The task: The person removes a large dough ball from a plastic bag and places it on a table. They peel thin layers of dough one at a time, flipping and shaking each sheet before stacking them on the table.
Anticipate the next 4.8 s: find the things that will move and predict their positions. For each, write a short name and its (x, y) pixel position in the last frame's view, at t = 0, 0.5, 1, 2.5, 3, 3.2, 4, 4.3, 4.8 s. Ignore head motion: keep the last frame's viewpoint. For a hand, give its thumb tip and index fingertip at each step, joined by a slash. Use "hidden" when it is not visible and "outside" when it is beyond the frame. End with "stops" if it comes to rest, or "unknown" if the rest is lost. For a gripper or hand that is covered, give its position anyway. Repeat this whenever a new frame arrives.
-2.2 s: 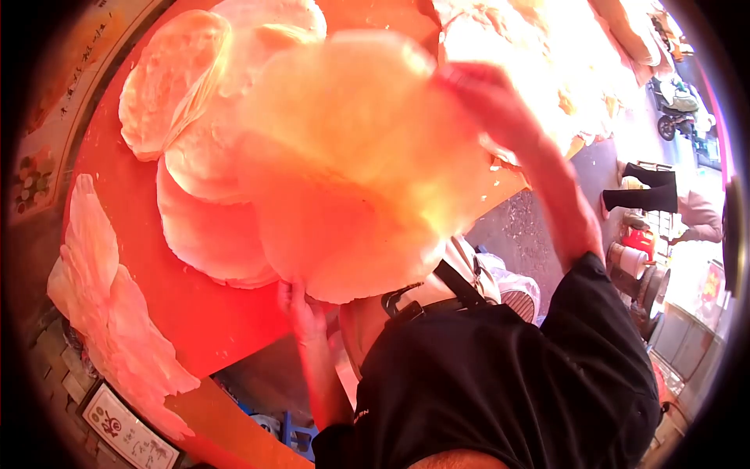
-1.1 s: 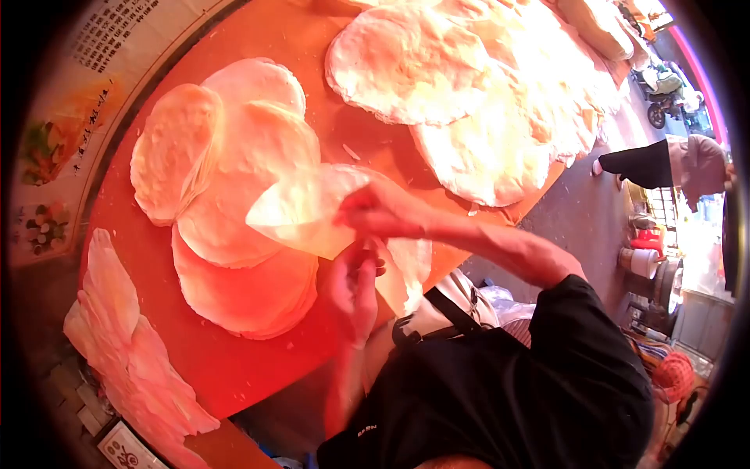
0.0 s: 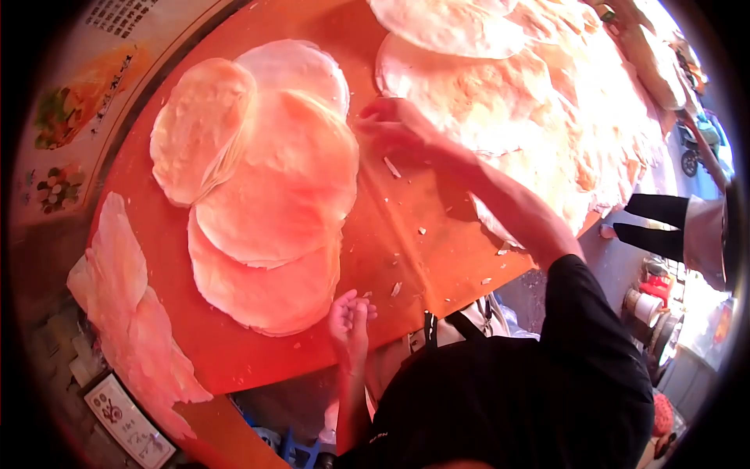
stack of round dough sheets: (279, 178) (279, 178) (279, 178) (346, 242) (350, 235) (350, 231) (335, 257) stops
thin round dough sheet: (445, 23) (430, 7) outside hidden hidden hidden (475, 29) stops
thin round dough sheet: hidden hidden hidden hidden hidden (353, 233) (534, 239) stops
left hand: (361, 304)/(355, 292) (319, 327)/(316, 319) (335, 302)/(333, 297) (271, 304)/(290, 285) (306, 296)/(317, 287) (299, 293)/(304, 277) (278, 335)/(280, 302) (284, 320)/(288, 299) (280, 318)/(289, 301)
right hand: (362, 125)/(364, 121) (476, 52)/(472, 43) outside (421, 240)/(424, 224) (347, 297)/(348, 284) (357, 283)/(362, 284) (394, 308)/(404, 270) (314, 351)/(320, 336) (304, 344)/(310, 339)

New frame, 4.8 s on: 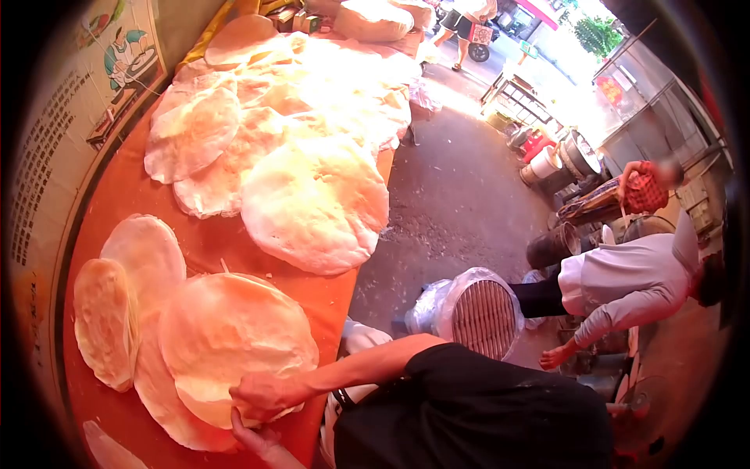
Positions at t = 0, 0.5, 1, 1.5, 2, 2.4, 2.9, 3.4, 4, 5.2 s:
stack of round dough sheets: (238, 342) (235, 346) (244, 357) (237, 341) (240, 349) (240, 351) (250, 387) (244, 366) (231, 352) (212, 347)
thin round dough sheet: hidden hidden (136, 201) (230, 184) stops
thin round dough sheet: hidden hidden hidden hidden hidden hidden (208, 331) (174, 214) (184, 211) (184, 211)
left hand: (230, 409)/(234, 399) (238, 422)/(237, 412) (256, 428)/(244, 421) (237, 412)/(237, 399) (231, 417)/(232, 406) (243, 420)/(238, 410) (246, 430)/(237, 418) (242, 445)/(237, 423) (242, 409)/(237, 402) (224, 381)/(217, 372)
right hand: (244, 405)/(242, 395) (247, 386)/(249, 379) (135, 130)/(139, 153) (255, 413)/(240, 390) (252, 413)/(260, 405) (256, 415)/(255, 404) (211, 307)/(209, 309) (132, 125)/(133, 133) (245, 356)/(233, 342) (159, 161)/(153, 160)

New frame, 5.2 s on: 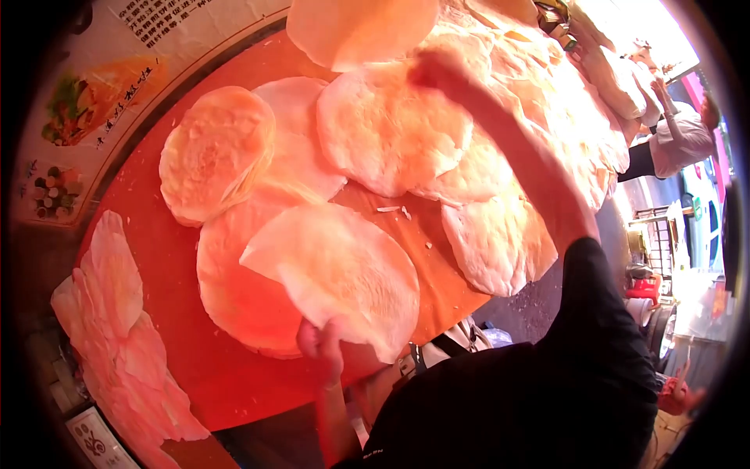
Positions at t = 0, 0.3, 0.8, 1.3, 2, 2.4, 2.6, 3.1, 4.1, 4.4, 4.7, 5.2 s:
stack of round dough sheets: (340, 276) (347, 247) hidden hidden hidden hidden hidden hidden hidden hidden hidden hidden
stack of round dough sheets: (244, 281) (244, 281) (244, 281) (244, 281) (244, 281) (275, 271) (287, 270) (283, 289) (272, 338) (265, 342) (261, 342) (285, 316)
thin round dough sheet: (363, 26) (363, 44) (363, 44) (363, 44) (363, 44) (363, 44) (363, 44) (363, 44) hidden hidden hidden hidden
thin round dough sheet: hidden hidden (330, 226) (331, 244) (382, 176) (438, 155) stops
left hand: (333, 319)/(331, 305) (389, 278)/(379, 262) (279, 306)/(278, 297) (338, 310)/(306, 291) (270, 336)/(252, 326) (240, 334)/(228, 335) (237, 328)/(234, 326) (232, 325)/(234, 321) (256, 370)/(253, 341) (256, 362)/(256, 339) (257, 363)/(258, 341) (262, 350)/(264, 339)
right hand: (414, 66)/(403, 58) (360, 240)/(344, 223) (424, 52)/(418, 54) (330, 232)/(343, 208) (466, 104)/(470, 104) (496, 187)/(508, 176) (423, 263)/(431, 247) (341, 285)/(349, 288) (317, 357)/(322, 326) (287, 364)/(288, 357) (282, 367)/(285, 359) (286, 358)/(286, 350)

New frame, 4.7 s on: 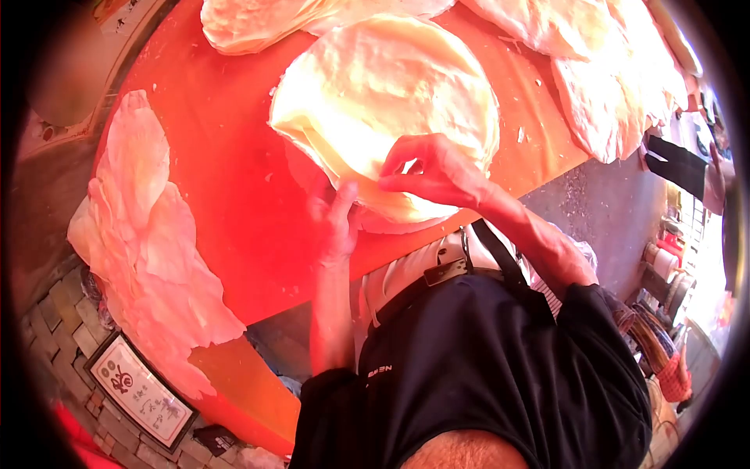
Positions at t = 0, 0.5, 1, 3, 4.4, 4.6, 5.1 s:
stack of round dough sheets: (384, 117) (391, 115) (360, 161) (353, 156) (360, 168) (356, 168) (356, 178)
thin round dough sheet: hidden hidden (492, 47) (527, 57) hidden hidden hidden
thin round dough sheet: hidden hidden hidden hidden (499, 93) (515, 77) (515, 77)
left hand: (348, 181)/(347, 155) (339, 184)/(338, 174) (305, 212)/(307, 197) (310, 245)/(306, 217) (311, 241)/(312, 228) (308, 252)/(311, 232) (310, 241)/(311, 226)
right hand: (387, 186)/(389, 177) (380, 186)/(381, 173) (587, 60)/(578, 61) (498, 101)/(493, 74) (577, 62)/(575, 58) (580, 78)/(605, 63) (387, 165)/(387, 158)

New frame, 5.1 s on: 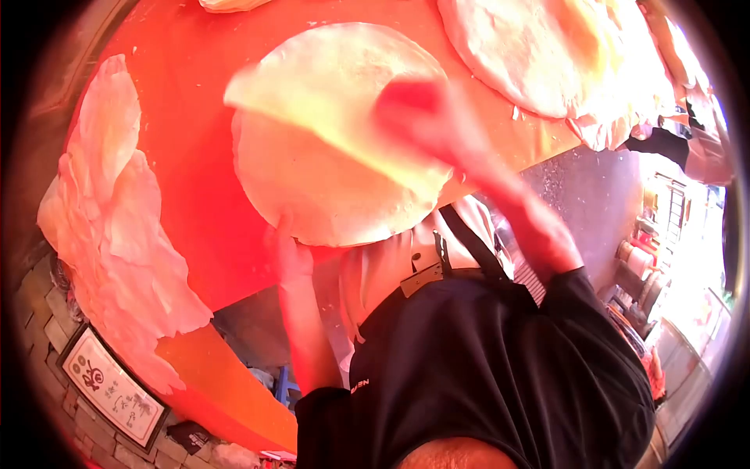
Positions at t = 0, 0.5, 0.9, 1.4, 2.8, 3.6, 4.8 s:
thick stack of dough sheets: (237, 5) (237, 5) (237, 5) (237, 5) (237, 5) outside (276, 15)
thin round dough sheet: (340, 106) (519, 44) hidden hidden hidden hidden hidden
thin round dough sheet: hidden hidden (446, 44) (498, 38) hidden hidden hidden
left hand: (287, 210)/(288, 195) (272, 219)/(301, 179) (287, 223)/(275, 212) (272, 223)/(271, 216) (295, 79)/(307, 76) (233, 79)/(250, 53) (241, 125)/(255, 106)
right hand: (388, 116)/(386, 112) (425, 157)/(433, 116) (541, 29)/(528, 21) (466, 121)/(510, 66) outside (320, 57)/(319, 41) outside

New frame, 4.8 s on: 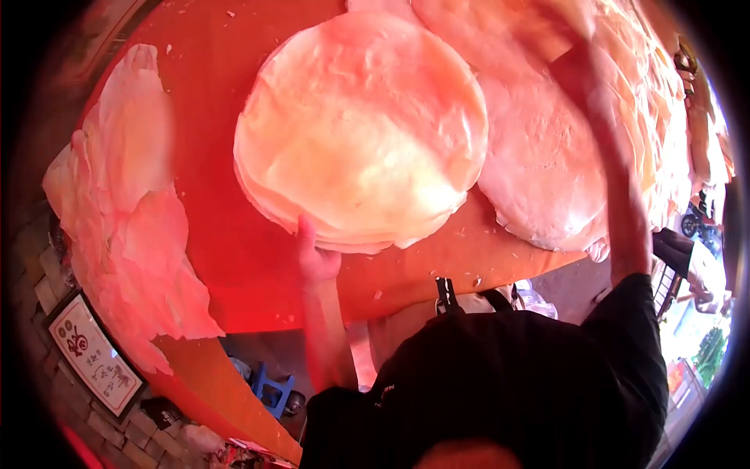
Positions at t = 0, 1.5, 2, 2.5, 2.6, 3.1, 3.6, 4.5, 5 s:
thick stack of dough sheets: (361, 131) (378, 149) (379, 144) (426, 118) (428, 120) (365, 163) (357, 164) (340, 202) (257, 34)
thin round dough sheet: hidden (442, 45) outside outside outside hidden hidden hidden hidden
thin round dough sheet: hidden hidden hidden hidden hidden outside (513, 40) hidden hidden
thin round dough sheet: hidden hidden hidden hidden hidden hidden hidden (489, 21) (548, 62)
left hand: (298, 222)/(309, 190) (320, 238)/(321, 212) (300, 256)/(306, 223) (363, 233)/(357, 214) (330, 217)/(335, 201) (308, 254)/(300, 232) (291, 268)/(302, 219) (269, 279)/(278, 253) unknown
right hand: (521, 43)/(526, 14) (471, 4)/outside outside (378, 233)/(373, 218) (384, 216)/(393, 209) outside (382, 256)/(365, 207) (589, 59)/(589, 59) (581, 175)/(599, 162)

